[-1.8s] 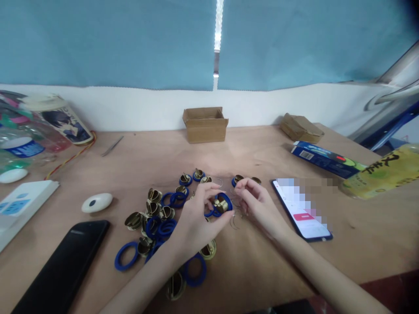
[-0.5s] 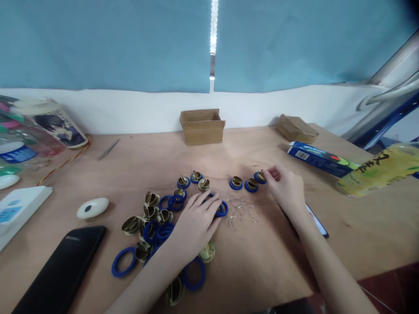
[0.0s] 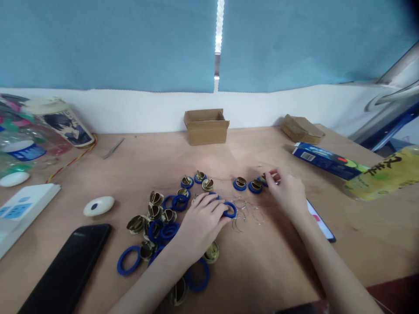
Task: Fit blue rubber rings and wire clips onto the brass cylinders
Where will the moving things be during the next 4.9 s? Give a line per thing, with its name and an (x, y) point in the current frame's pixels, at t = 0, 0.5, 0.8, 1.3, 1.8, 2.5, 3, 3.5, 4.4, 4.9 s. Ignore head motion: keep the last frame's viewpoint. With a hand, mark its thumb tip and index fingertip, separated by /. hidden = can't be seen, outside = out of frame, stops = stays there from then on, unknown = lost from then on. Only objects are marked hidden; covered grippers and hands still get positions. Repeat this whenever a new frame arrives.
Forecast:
blue rubber ring: hidden (199, 182) (200, 183) (205, 186) (203, 183) (218, 189) (227, 201) (225, 198) (219, 194) (222, 194)
brass cylinder: (208, 185) (208, 185) (208, 185) (208, 185) (209, 186) (236, 195) (234, 202) (226, 196) (222, 198) (222, 190)
left hand: (229, 218)/(230, 213) (202, 189)/(199, 188) (199, 189)/(204, 176) (205, 192)/(206, 179) (205, 189)/(204, 178) (216, 197)/(210, 179) (226, 208)/(231, 188) (227, 206)/(233, 191) (215, 198)/(224, 186) (217, 200)/(215, 192)
right hand: (268, 175)/(267, 178) (243, 188)/(240, 189) (226, 205)/(219, 206) (229, 198)/(216, 184) (212, 180)/(210, 184) (236, 181)/(233, 188) (230, 181)/(233, 193) (238, 173)/(233, 188) (228, 197)/(228, 197) (233, 196)/(230, 197)

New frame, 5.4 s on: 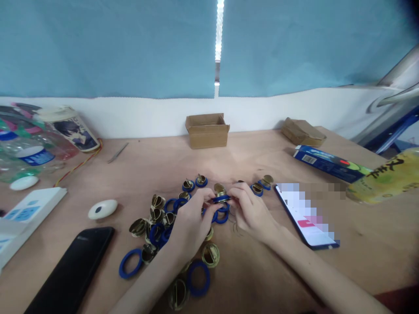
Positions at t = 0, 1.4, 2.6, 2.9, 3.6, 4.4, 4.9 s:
blue rubber ring: (221, 199) (221, 197) (218, 200) (213, 193) (215, 195) (219, 198) (224, 203)
brass cylinder: (220, 193) (221, 195) (218, 196) (213, 190) (215, 192) (219, 196) (224, 202)
thin wire clip: hidden hidden hidden hidden (235, 214) (237, 206) (236, 192)
left hand: (216, 202)/(216, 199) (212, 199)/(216, 196) (225, 206)/(216, 194) (220, 197)/(209, 189) (221, 201)/(211, 191) (226, 206)/(218, 193) (231, 215)/(224, 194)
right hand: (233, 201)/(225, 199) (227, 208)/(237, 215) (243, 182)/(243, 189) (243, 220)/(243, 207) (240, 211)/(239, 214) (239, 204)/(240, 209) (239, 194)/(237, 187)

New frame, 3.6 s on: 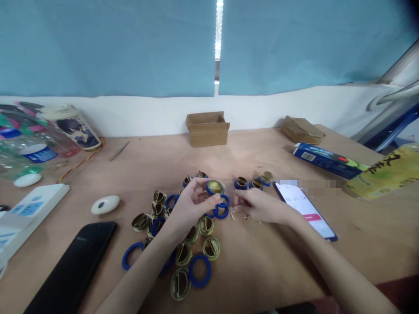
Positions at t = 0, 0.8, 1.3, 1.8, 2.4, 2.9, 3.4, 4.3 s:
blue rubber ring: (215, 190) (219, 193) (223, 198) (222, 200) (222, 200) (219, 200) (218, 200) (224, 199)
brass cylinder: (215, 187) (219, 190) (223, 196) (223, 199) (223, 200) (220, 200) (219, 200) (220, 206)
thin wire clip: (234, 209) (236, 201) (235, 187) (231, 189) (228, 194) (224, 200) hidden hidden
left hand: (220, 195)/(211, 186) (226, 201)/(218, 188) (231, 209)/(224, 190) (229, 209)/(225, 191) (230, 210)/(228, 189) (226, 208)/(226, 192) (217, 204)/(222, 194) (221, 209)/(223, 208)
right hand: (239, 206)/(239, 209) (239, 199)/(240, 204) (239, 189)/(237, 182) (233, 191)/(235, 195) (229, 192)/(232, 198) (225, 203)/(232, 206) (224, 207)/(228, 210) (220, 217)/(222, 221)

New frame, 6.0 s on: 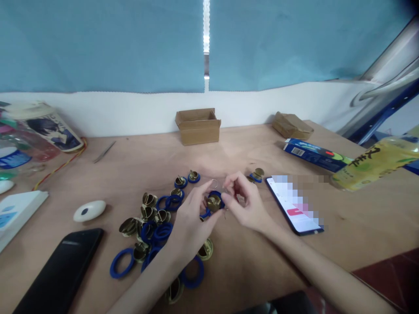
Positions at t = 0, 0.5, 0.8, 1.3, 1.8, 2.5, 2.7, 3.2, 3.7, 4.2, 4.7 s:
blue rubber ring: (215, 200) (208, 200) (225, 181) (233, 178) stops
brass cylinder: (214, 202) (209, 197) (226, 178) (235, 175) (236, 172) stops
blue rubber ring: hidden hidden (215, 199) (215, 199) (215, 199) (204, 186) (196, 180) (199, 184) (197, 182) (204, 188) (211, 194)
brass cylinder: (205, 249) (205, 249) (205, 249) (205, 249) (205, 249) (205, 249) (205, 249) (204, 241) (217, 195) stops
left hand: (217, 207)/(214, 185) (210, 205)/(212, 193) (220, 208)/(212, 184) (213, 208)/(215, 197) (214, 210)/(217, 202) (204, 195)/(205, 196) (195, 188)/(195, 190) (197, 191)/(199, 173) (203, 191)/(193, 175) (208, 197)/(204, 179) (213, 201)/(213, 186)
right hand: (223, 196)/(225, 191) (213, 204)/(215, 201) (232, 176)/(232, 179) (240, 171)/(240, 176) (242, 171)/(239, 173) (225, 193)/(223, 196) (210, 232)/(217, 222) (211, 253)/(209, 242) (215, 208)/(218, 195) (222, 197)/(211, 184) (222, 198)/(212, 180)

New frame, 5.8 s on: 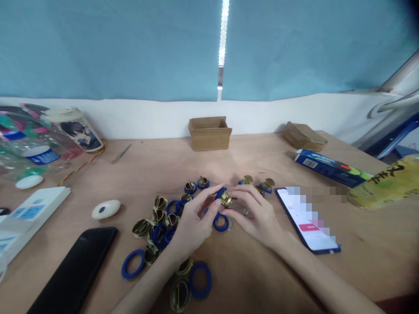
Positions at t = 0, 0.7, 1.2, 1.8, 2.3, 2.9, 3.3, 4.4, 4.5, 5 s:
blue rubber ring: (221, 194) (229, 205) (230, 203) (231, 200) (232, 201) (226, 200) (226, 201) (226, 199) (227, 199) (230, 200)
brass cylinder: (226, 200) (233, 207) (231, 207) (232, 204) (232, 205) (226, 199) (226, 201) (227, 202) (227, 201) (228, 193)
left hand: (219, 201)/(224, 186) (229, 211)/(238, 199) (224, 206)/(238, 197) (226, 208)/(228, 198) (225, 208)/(223, 204) (215, 202)/(216, 199) (216, 203)/(217, 200) (227, 209)/(214, 201) (227, 208)/(214, 203) (223, 209)/(227, 202)
right hand: (227, 212)/(228, 198) (227, 208)/(229, 197) (225, 212)/(239, 212) (231, 203)/(238, 206) (234, 203)/(241, 209) (233, 207)/(237, 213) (235, 208)/(237, 217) (232, 205)/(243, 218) (232, 203)/(241, 217) (235, 202)/(230, 199)

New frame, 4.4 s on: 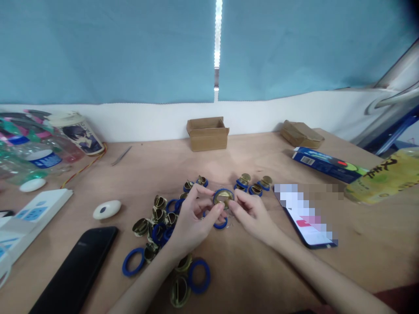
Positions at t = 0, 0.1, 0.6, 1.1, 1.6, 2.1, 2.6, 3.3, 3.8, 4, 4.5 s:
blue rubber ring: (223, 196) (223, 196) (227, 198) (228, 200) (225, 195) (222, 193) (223, 195) (214, 195) (215, 196) stops
brass cylinder: (223, 199) (223, 199) (225, 191) (228, 194) (222, 190) (222, 196) (219, 193) (215, 192) (217, 193) (217, 194) (218, 197)
left hand: (224, 205)/(211, 199) (224, 205)/(211, 200) (220, 206)/(224, 200) (220, 205)/(220, 195) (216, 201)/(218, 205) (216, 201)/(216, 213) (222, 201)/(223, 207) (219, 201)/(212, 183) (221, 203)/(215, 188) (221, 203)/(216, 189) (223, 206)/(220, 191)
right hand: (229, 202)/(240, 215) (228, 201)/(238, 214) (233, 200)/(227, 197) (234, 200)/(227, 198) (231, 200)/(223, 189) (229, 199)/(232, 208) (231, 198)/(224, 195) (233, 208)/(234, 210) (233, 212)/(234, 209) (232, 211)/(234, 212) (232, 206)/(234, 209)

